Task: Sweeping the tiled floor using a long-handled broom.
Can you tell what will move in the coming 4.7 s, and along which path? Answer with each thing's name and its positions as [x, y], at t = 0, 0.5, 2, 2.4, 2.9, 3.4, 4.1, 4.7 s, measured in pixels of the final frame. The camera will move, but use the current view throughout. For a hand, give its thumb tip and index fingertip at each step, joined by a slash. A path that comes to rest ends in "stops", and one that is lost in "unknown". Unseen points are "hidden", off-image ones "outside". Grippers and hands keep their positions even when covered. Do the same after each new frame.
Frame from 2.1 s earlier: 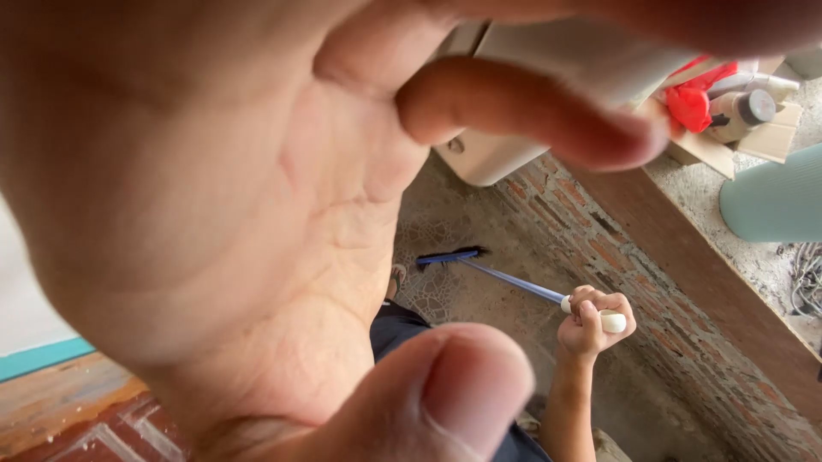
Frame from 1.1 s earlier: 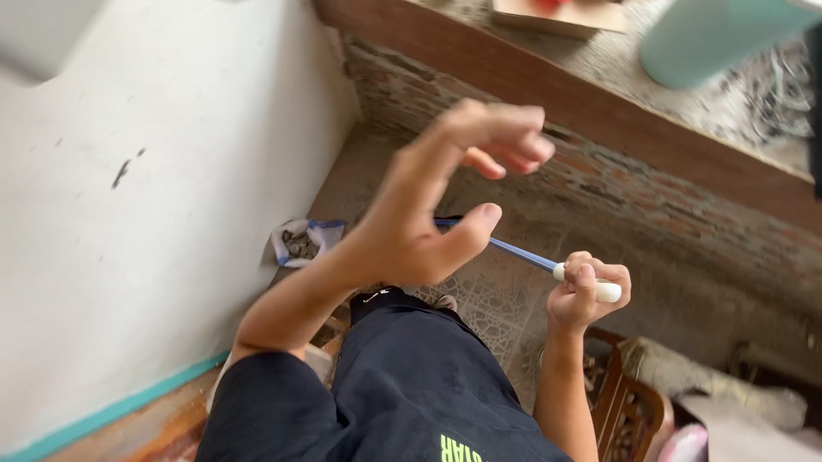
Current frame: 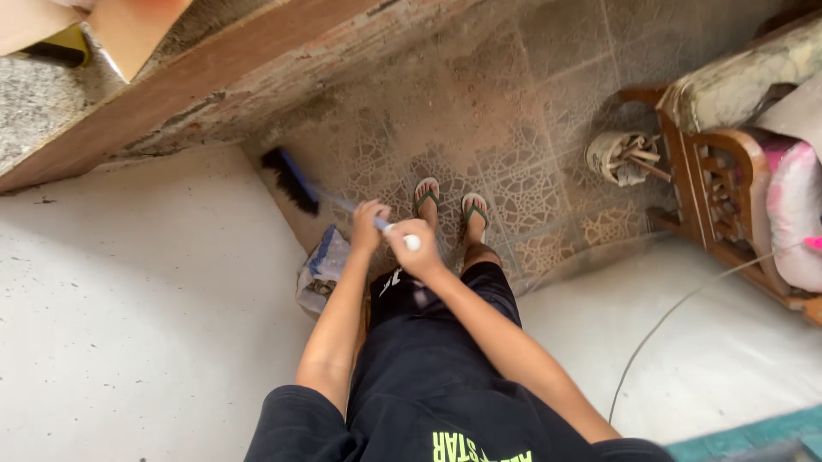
blue long-handled broom: [344, 204] [496, 174] [416, 164] [376, 157] [415, 160] [299, 155] [409, 154] [363, 149]
left hand: [389, 215]/[388, 212] [539, 215]/[530, 217] [482, 201]/[466, 207] [427, 175]/[425, 172] [487, 197]/[466, 205] [367, 162]/[351, 157] [479, 179]/[466, 187] [426, 168]/[426, 170]
right hand: [394, 235]/[395, 236] [547, 247]/[546, 263] [490, 250]/[493, 252] [452, 196]/[447, 209] [492, 244]/[496, 251] [392, 160]/[390, 173] [512, 215]/[510, 230] [451, 191]/[445, 197]

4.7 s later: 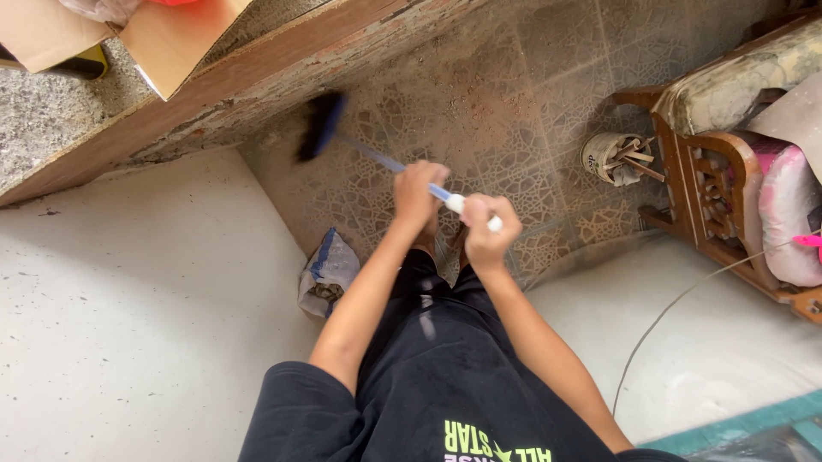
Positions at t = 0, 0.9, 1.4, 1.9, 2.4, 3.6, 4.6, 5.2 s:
blue long-handled broom: [381, 159] [431, 156] [498, 104] [602, 112] [563, 98] [518, 104] [798, 85] [706, 95]
left hand: [445, 174]/[444, 175] [474, 165]/[476, 170] [547, 107]/[541, 103] [669, 137]/[654, 144] [624, 121]/[615, 128] [558, 119]/[558, 118] outside [719, 158]/[691, 162]
right hand: [478, 200]/[472, 206] [555, 238]/[527, 233] [604, 146]/[608, 157] [757, 173]/[756, 191] [714, 172]/[706, 184] [642, 163]/[636, 168] outside [712, 186]/[732, 195]

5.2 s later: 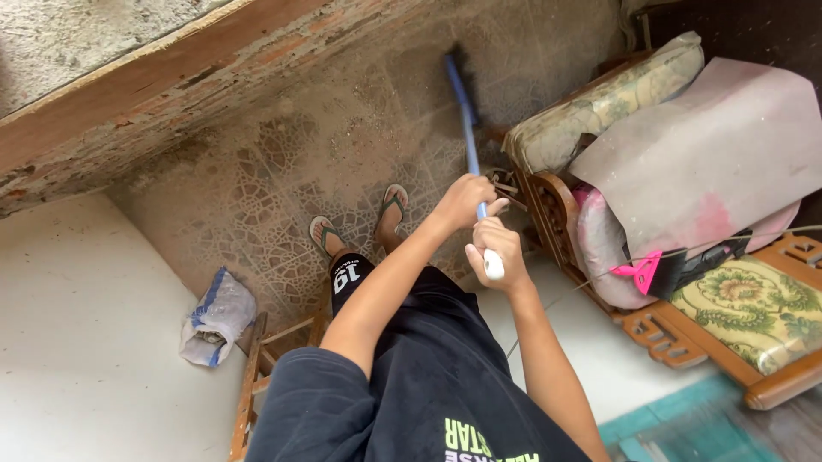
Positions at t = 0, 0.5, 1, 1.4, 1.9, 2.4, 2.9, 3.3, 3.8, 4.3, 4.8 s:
blue long-handled broom: [471, 154] [398, 183] [389, 221] [419, 169] [537, 44] [426, 123] [517, 73] [460, 89] [373, 196] [298, 235] [293, 212]
left hand: [503, 204]/[485, 207] [442, 228]/[429, 233] [378, 330]/[384, 293] [459, 306]/[437, 314] [517, 105]/[508, 126] [459, 206]/[461, 225] [518, 171]/[510, 184] [471, 167]/[475, 180] [438, 295]/[451, 306] [421, 344]/[433, 354] [412, 258]/[421, 279]
right hand: [468, 244]/[483, 252] [411, 275]/[426, 273] [383, 275]/[391, 272] [409, 201]/[418, 199] [492, 91]/[499, 83] [409, 184]/[420, 182] [478, 137]/[489, 142] [443, 144]/[447, 146] [394, 247]/[399, 243] [362, 268]/[363, 263] [367, 212]/[354, 210]

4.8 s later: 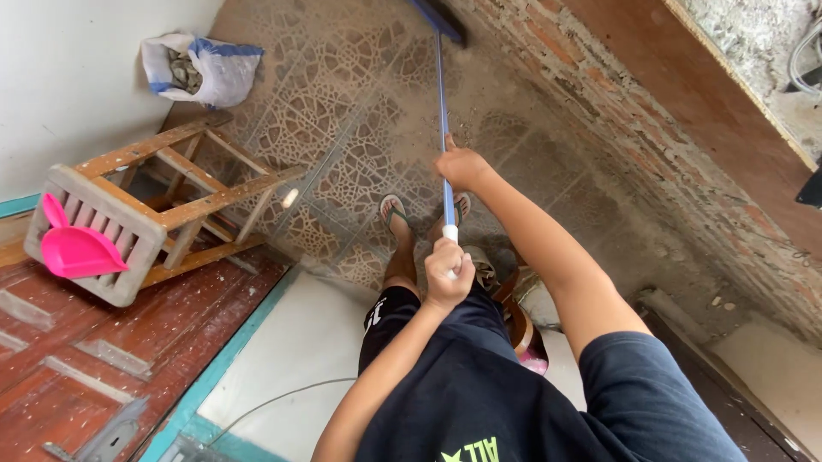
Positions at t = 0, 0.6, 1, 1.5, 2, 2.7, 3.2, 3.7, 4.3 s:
blue long-handled broom: [444, 122] [470, 164] [433, 194] [449, 164] [410, 189] [410, 170] [465, 201] [470, 178] [428, 173]
left hand: [468, 256]/[453, 273] [466, 295]/[447, 311] [413, 324]/[393, 340] [441, 284]/[425, 299] [390, 324]/[373, 340] [390, 277]/[376, 295] [409, 338]/[385, 348] [417, 257]/[411, 266] [376, 306]/[361, 318]
right hand: [452, 189]/[449, 176] [461, 223]/[460, 221] [416, 245]/[423, 244] [441, 215]/[444, 214] [401, 242]/[408, 240] [400, 216]/[404, 215] [435, 247]/[440, 248] [437, 208]/[440, 211] [400, 221]/[405, 223]

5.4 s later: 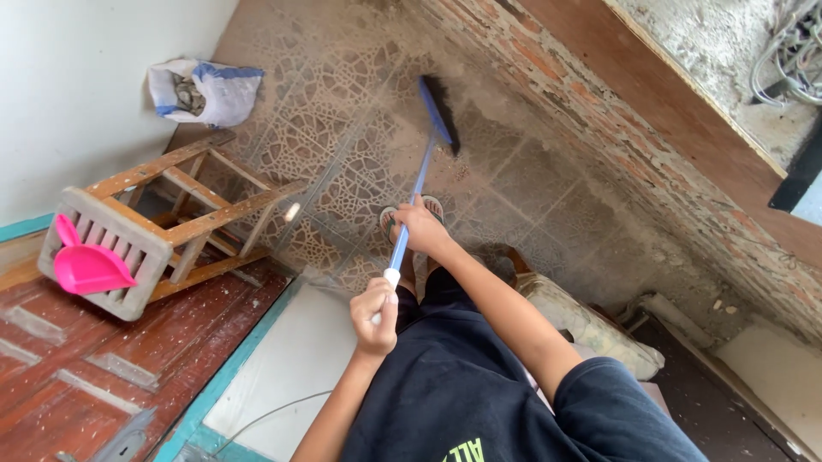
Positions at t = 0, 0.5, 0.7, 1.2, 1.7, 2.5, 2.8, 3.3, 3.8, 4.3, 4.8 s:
blue long-handled broom: [421, 178] [441, 156] [432, 166] [439, 163] [423, 167] [428, 152] [437, 163] [473, 189] [465, 207] [415, 140] [463, 165]
left hand: [394, 294]/[387, 311] [423, 264]/[424, 275] [423, 274]/[419, 292] [424, 305]/[423, 322] [437, 275]/[434, 289] [457, 266]/[445, 284] [470, 287]/[453, 305] [499, 307]/[479, 324] [501, 314]/[477, 330] [438, 277]/[428, 298] [478, 271]/[468, 291]
right hand: [398, 227]/[404, 229] [426, 209]/[433, 205] [419, 216]/[425, 215] [432, 223]/[435, 222] [428, 213]/[430, 211] [438, 200]/[439, 199] [445, 210]/[449, 209] [476, 232]/[483, 232] [468, 243]/[475, 244] [423, 192]/[427, 192] [464, 211]/[469, 206]

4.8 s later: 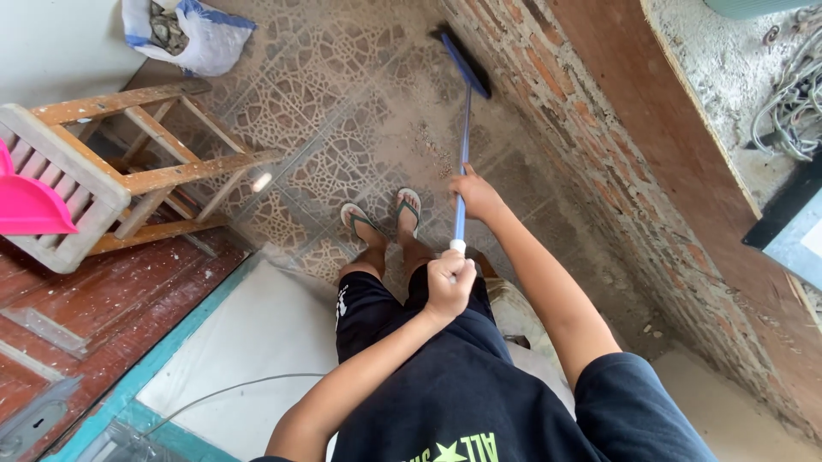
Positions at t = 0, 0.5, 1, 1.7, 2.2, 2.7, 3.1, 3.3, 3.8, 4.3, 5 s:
blue long-handled broom: [464, 150] [467, 188] [476, 191] [459, 181] [454, 161] [411, 154] [440, 177] [489, 200] [531, 192] [419, 93] [454, 176]
left hand: [470, 258]/[458, 278] [462, 277]/[443, 295] [479, 321]/[448, 333] [458, 262]/[437, 271] [427, 289]/[410, 305] [386, 235]/[393, 267] [447, 299]/[445, 315] [522, 370]/[516, 352] [542, 269]/[543, 249] [427, 169]/[407, 161] [444, 231]/[435, 225]
right hand: [453, 199]/[458, 195] [447, 222]/[453, 223] [447, 231]/[456, 233] [430, 207]/[435, 210] [423, 205]/[430, 208] [395, 196]/[399, 193] [409, 237]/[423, 231] [455, 261]/[474, 264] [617, 382]/[594, 356] [434, 258]/[432, 250] [436, 269]/[431, 274]

